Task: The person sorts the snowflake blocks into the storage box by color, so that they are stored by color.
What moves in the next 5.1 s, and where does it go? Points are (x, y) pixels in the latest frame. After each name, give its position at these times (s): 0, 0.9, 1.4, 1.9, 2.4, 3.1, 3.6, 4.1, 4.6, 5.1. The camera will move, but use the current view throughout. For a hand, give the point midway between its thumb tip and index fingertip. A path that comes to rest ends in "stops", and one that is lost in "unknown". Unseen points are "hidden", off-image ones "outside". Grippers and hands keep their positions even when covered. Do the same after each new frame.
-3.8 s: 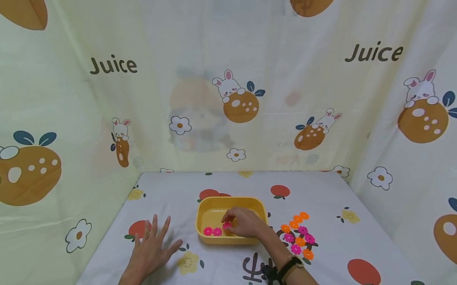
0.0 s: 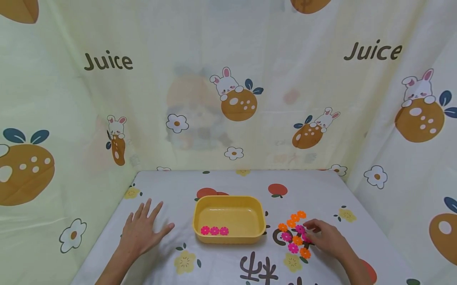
pink snowflake block: (306, 237) (307, 237) (307, 236) (306, 231) (306, 226) (288, 218) (262, 214) (246, 217) (237, 220) (236, 223)
right hand: (309, 228) (309, 233) (310, 233) (309, 226) (309, 223) (291, 216) (267, 213) (251, 217) (243, 219) (241, 223)

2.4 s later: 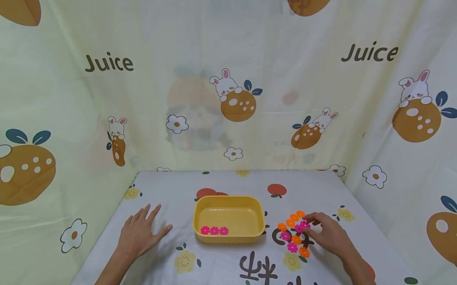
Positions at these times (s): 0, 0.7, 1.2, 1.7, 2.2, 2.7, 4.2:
pink snowflake block: (305, 225) (287, 217) (261, 214) (245, 217) (237, 220) (235, 223) (233, 231)
right hand: (308, 223) (290, 216) (266, 213) (251, 216) (243, 219) (241, 222) (238, 228)

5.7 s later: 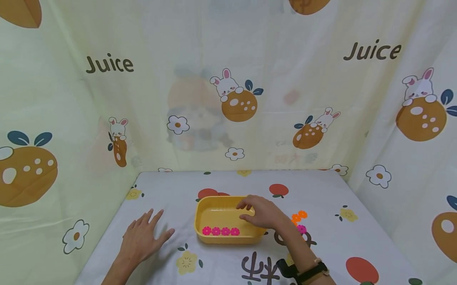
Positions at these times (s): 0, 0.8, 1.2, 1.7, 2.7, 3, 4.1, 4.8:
pink snowflake block: (295, 248) (295, 248) (295, 248) (295, 248) (295, 248) (295, 247) (297, 233) (285, 226)
right hand: (247, 212) (277, 208) (288, 210) (292, 220) (295, 246) (296, 246) (298, 232) (287, 225)

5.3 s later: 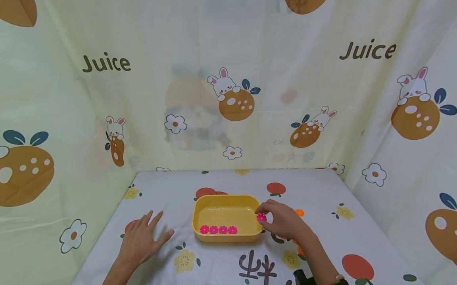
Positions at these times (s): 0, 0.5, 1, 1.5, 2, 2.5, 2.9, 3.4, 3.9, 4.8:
pink snowflake block: (261, 218) (245, 216) (242, 220) (242, 226) (241, 229) stops
right hand: (265, 217) (249, 217) (246, 220) (245, 225) (244, 227) (244, 227) (243, 222) (245, 213) (260, 208) (298, 211)

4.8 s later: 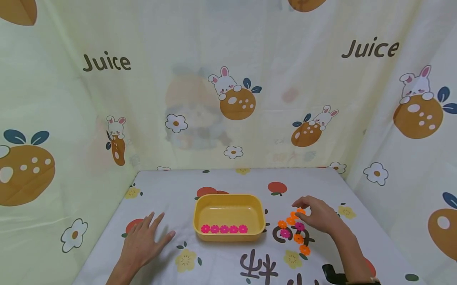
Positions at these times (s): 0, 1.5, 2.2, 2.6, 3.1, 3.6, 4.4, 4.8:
pink snowflake block: (299, 226) (299, 225) (289, 213) (270, 211) (255, 215) (251, 218) (252, 227) (251, 228)
right hand: (299, 211) (302, 226) (291, 215) (275, 212) (260, 216) (256, 219) (255, 225) (255, 225)

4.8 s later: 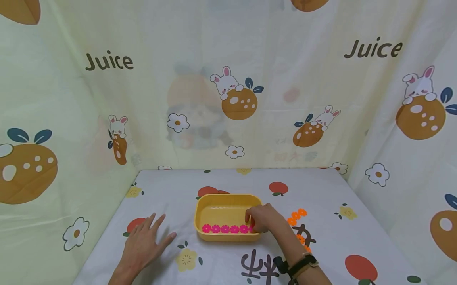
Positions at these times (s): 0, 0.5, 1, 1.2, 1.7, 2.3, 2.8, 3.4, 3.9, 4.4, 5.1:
orange snowflake block: (300, 239) (300, 239) (300, 239) (300, 239) (300, 239) (300, 239) (300, 239) (300, 239) (300, 238) (298, 234) (286, 220)
right hand: (256, 225) (254, 220) (255, 209) (256, 204) (264, 202) (281, 205) (295, 220) (300, 235) (301, 237) (300, 232) (288, 221)

